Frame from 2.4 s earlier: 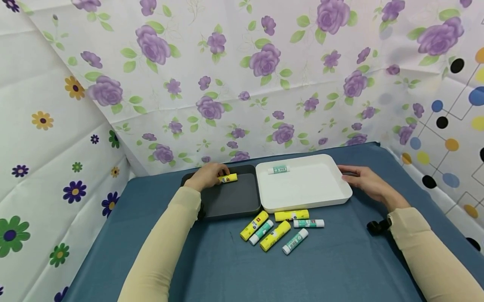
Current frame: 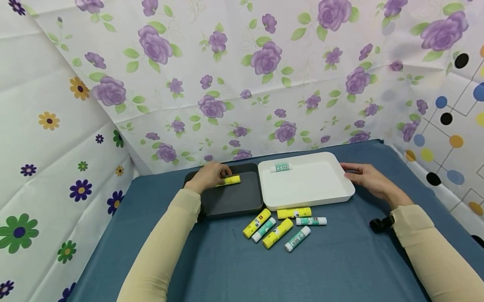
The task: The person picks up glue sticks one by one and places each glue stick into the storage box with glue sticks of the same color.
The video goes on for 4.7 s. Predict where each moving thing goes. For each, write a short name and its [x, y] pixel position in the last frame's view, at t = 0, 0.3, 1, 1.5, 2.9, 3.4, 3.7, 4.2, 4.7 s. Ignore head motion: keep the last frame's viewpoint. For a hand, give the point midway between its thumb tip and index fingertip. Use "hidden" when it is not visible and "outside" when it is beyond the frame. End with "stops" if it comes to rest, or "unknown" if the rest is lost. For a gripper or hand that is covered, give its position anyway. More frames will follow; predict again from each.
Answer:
left hand: [227, 178] [227, 179] [230, 180] [234, 181] [244, 210] [249, 216] [251, 217] stops

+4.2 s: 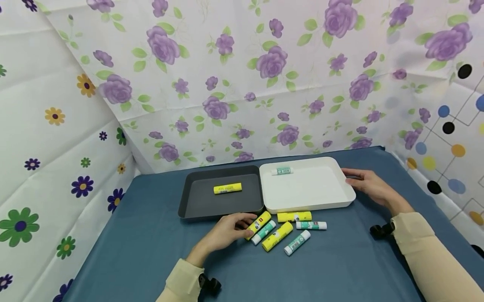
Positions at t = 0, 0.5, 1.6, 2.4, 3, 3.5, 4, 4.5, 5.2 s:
yellow glue stick: [258, 225] [258, 224] [251, 225] [250, 216] [239, 201] [233, 192] [228, 182] [226, 177] [222, 174]
left hand: [253, 221] [252, 223] [246, 222] [243, 216] [232, 201] [226, 192] [222, 182] [220, 176] [218, 172]

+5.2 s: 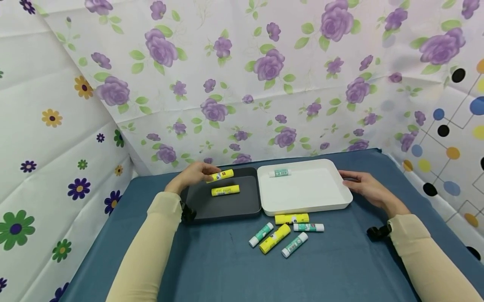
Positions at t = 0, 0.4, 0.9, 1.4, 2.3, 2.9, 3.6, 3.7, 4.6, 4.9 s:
left hand: [215, 174] [215, 174] [216, 178] [216, 180] [217, 174] [223, 174] [237, 194] [238, 197] [253, 220] [258, 224]

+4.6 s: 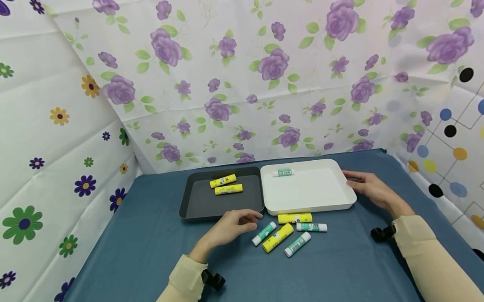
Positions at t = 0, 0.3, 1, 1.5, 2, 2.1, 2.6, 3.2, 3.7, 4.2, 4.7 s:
green and white glue stick: [264, 233] [264, 233] [264, 234] [264, 233] [263, 232] [262, 232] [262, 227] [263, 219] [268, 206] [275, 192] [279, 184]
left hand: [256, 219] [261, 223] [262, 229] [261, 229] [259, 229] [259, 229] [259, 223] [260, 216] [264, 204] [271, 189] [276, 182]

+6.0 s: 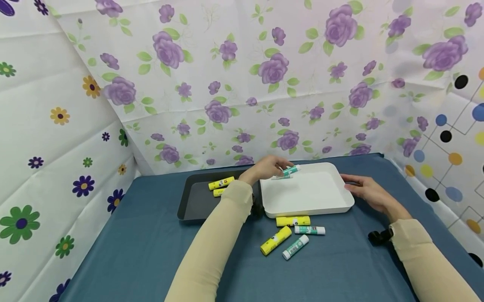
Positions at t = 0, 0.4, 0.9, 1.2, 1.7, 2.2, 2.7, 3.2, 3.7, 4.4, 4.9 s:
green and white glue stick: [287, 172] [288, 172] [286, 174] [283, 176] [282, 178] stops
left hand: [285, 169] [285, 171] [282, 173] [278, 175] [278, 178] [277, 179] [277, 179] [279, 172] [283, 168] [278, 184] [272, 202]

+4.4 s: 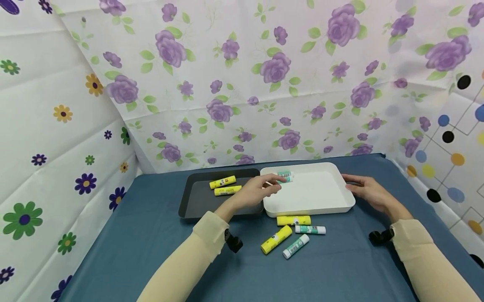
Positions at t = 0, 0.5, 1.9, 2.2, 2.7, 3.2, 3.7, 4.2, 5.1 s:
yellow glue stick: [277, 239] [277, 239] [277, 239] [277, 239] [277, 240] [277, 239] [276, 239] [276, 236] [268, 221]
left hand: [279, 184] [273, 201] [270, 227] [271, 231] [272, 235] [273, 237] [272, 238] [270, 234] [262, 220]

